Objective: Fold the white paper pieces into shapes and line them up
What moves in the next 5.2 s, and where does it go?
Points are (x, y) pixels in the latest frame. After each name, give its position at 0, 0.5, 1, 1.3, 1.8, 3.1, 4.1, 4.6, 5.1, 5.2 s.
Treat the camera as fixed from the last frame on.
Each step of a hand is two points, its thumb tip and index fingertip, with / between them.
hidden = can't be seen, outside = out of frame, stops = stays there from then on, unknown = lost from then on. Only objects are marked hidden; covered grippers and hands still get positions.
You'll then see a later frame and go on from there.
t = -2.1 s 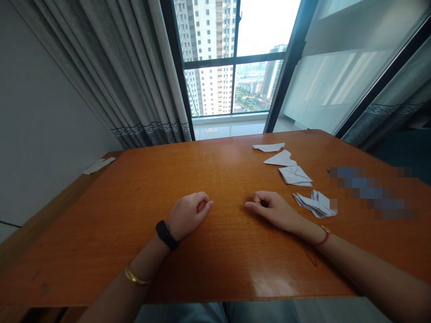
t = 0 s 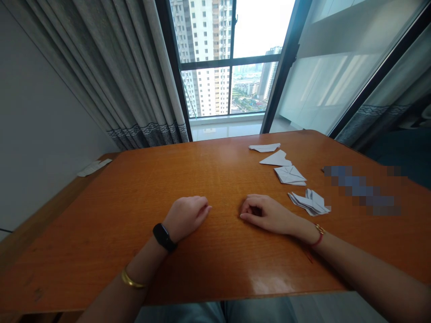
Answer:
white folded paper heart: (275, 159) (275, 159) (275, 159) (275, 159) (275, 159) (275, 159) (275, 159) (228, 199) (216, 203) (214, 200)
white folded paper square: (290, 176) (290, 176) (290, 176) (290, 176) (290, 176) (290, 176) hidden (244, 186) (223, 183) (226, 183)
white V-shaped folded paper: (309, 203) (309, 203) (309, 203) (309, 203) (309, 203) (309, 203) (309, 203) (309, 203) (283, 207) (258, 207)
left hand: (209, 207)/(204, 213) (210, 208)/(207, 211) (210, 210)/(210, 212) (210, 211)/(211, 212) (211, 210)/(211, 212) (212, 212)/(211, 213) (211, 206)/(208, 195) (227, 211)/(213, 183) (219, 205)/(206, 179) (216, 203)/(206, 176)
right hand: (242, 216)/(246, 218) (242, 214)/(245, 216) (242, 211)/(241, 212) (242, 210)/(241, 211) (242, 211)/(242, 213) (244, 208)/(243, 212) (234, 166)/(232, 158) (250, 179)/(253, 173) (280, 204)/(279, 192) (256, 196)/(258, 188)

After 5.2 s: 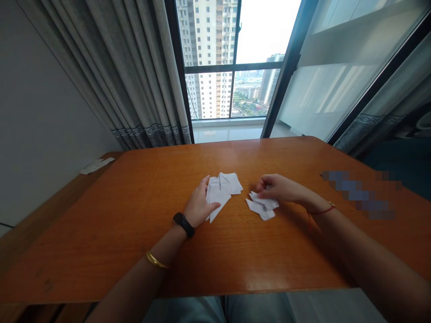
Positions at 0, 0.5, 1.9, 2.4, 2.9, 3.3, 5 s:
white V-shaped folded paper: (263, 205) (252, 201) hidden hidden hidden hidden hidden
left hand: (219, 203)/(210, 176) (226, 204)/(221, 181) (223, 209)/(223, 190) (204, 181)/(193, 166) (221, 210)/(213, 172) (205, 182)/(193, 162) (178, 161)/(175, 156)
right hand: (258, 196)/(260, 190) (243, 175)/(245, 171) (241, 201)/(240, 197) (242, 173)/(244, 175) (231, 192)/(227, 178) (233, 191)/(229, 183) (242, 199)/(239, 187)

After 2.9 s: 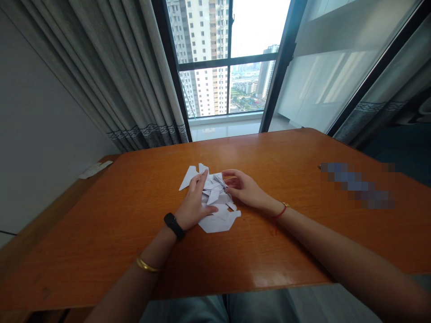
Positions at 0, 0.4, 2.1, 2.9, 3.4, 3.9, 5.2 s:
left hand: (218, 209)/(208, 171) (200, 182)/(187, 162) (174, 162)/(171, 157) (176, 161)/(169, 156) (206, 195)/(201, 200) (206, 200)/(196, 209) (206, 202)/(203, 209)
right hand: (228, 190)/(223, 176) (229, 189)/(225, 181) (239, 197)/(235, 184) (238, 197)/(233, 189) (245, 189)/(241, 185) (245, 191)/(241, 193) (243, 201)/(238, 202)

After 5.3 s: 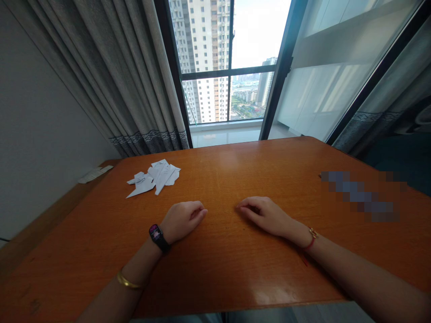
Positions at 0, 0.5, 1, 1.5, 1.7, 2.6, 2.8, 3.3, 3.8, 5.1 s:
white folded paper square: hidden hidden hidden hidden hidden hidden hidden hidden (198, 171) (237, 179)
left hand: (205, 211)/(201, 217) (205, 210)/(201, 217) (205, 210)/(201, 217) (205, 209)/(202, 214) (204, 208)/(202, 209) (169, 167)/(149, 159) (175, 172)/(164, 168) (172, 170)/(162, 159) (203, 183)/(197, 173) (223, 219)/(221, 205)
right hand: (243, 210)/(237, 211) (242, 210)/(237, 212) (242, 210)/(237, 213) (242, 210)/(237, 213) (243, 209)/(237, 198) (244, 204)/(243, 187) (245, 204)/(242, 188) (243, 204)/(239, 191) (239, 209)/(236, 195) (232, 212)/(231, 195)

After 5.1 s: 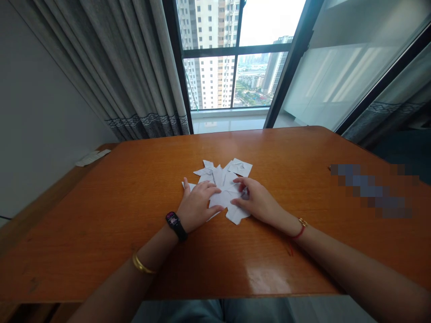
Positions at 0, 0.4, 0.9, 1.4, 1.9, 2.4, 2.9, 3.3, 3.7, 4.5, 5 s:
white folded paper boat: (222, 199) (222, 200) (221, 202) (221, 190) (189, 180) (191, 175) (217, 190) (177, 169) (170, 168) (177, 170) (200, 177)
white folded paper boat: hidden hidden hidden hidden (223, 186) (250, 154) (217, 190) hidden hidden hidden hidden
white folded paper boat: hidden hidden hidden hidden hidden hidden hidden hidden hidden (224, 180) (246, 148)
white folded paper heart: (219, 177) (219, 177) (219, 177) (219, 177) (219, 177) (219, 177) (219, 177) (219, 177) (217, 185) (248, 189) (248, 189)
white folded paper square: hidden hidden hidden hidden (245, 197) (245, 197) (245, 197) (247, 196) (286, 226) stops
left hand: (224, 208)/(222, 194) (225, 207)/(219, 189) (216, 197)/(216, 192) (206, 176)/(217, 179) (187, 175)/(190, 176) (189, 176)/(188, 169) (227, 196)/(222, 179) (182, 174)/(178, 163) (176, 172)/(171, 162) (182, 174)/(180, 169) (204, 181)/(202, 177)
right hand: (234, 201)/(234, 184) (235, 202)/(237, 185) (238, 208)/(236, 198) (246, 190)/(240, 190) (239, 178)/(242, 178) (272, 153)/(272, 161) (242, 178)/(244, 182) (245, 200)/(250, 188) (220, 181)/(214, 173) (231, 178)/(227, 172) (257, 150)/(259, 148)

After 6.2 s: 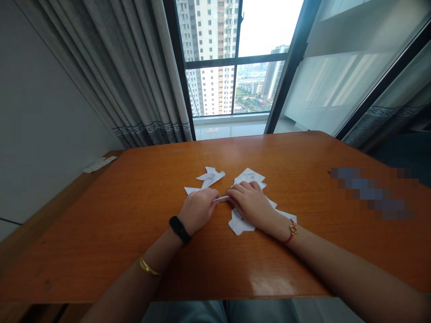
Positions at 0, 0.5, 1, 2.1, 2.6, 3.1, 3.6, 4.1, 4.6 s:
white folded paper boat: (222, 198) (218, 196) hidden (276, 152) stops
white folded paper heart: (250, 193) (250, 193) (250, 193) (246, 186) (244, 192) (240, 201) (234, 200) (196, 175) (187, 174)
white folded paper heart: (192, 191) (192, 191) (192, 191) (207, 193) (172, 160) (194, 174) hidden hidden hidden
white folded paper heart: hidden hidden hidden hidden (199, 197) (196, 177) hidden hidden hidden
left hand: (219, 201)/(220, 202) (219, 198)/(219, 196) (212, 193)/(213, 180) (209, 193)/(211, 179) (180, 170)/(182, 173) (195, 185)/(195, 188) (229, 203)/(228, 206) (197, 183)/(198, 186) (189, 182)/(190, 182)

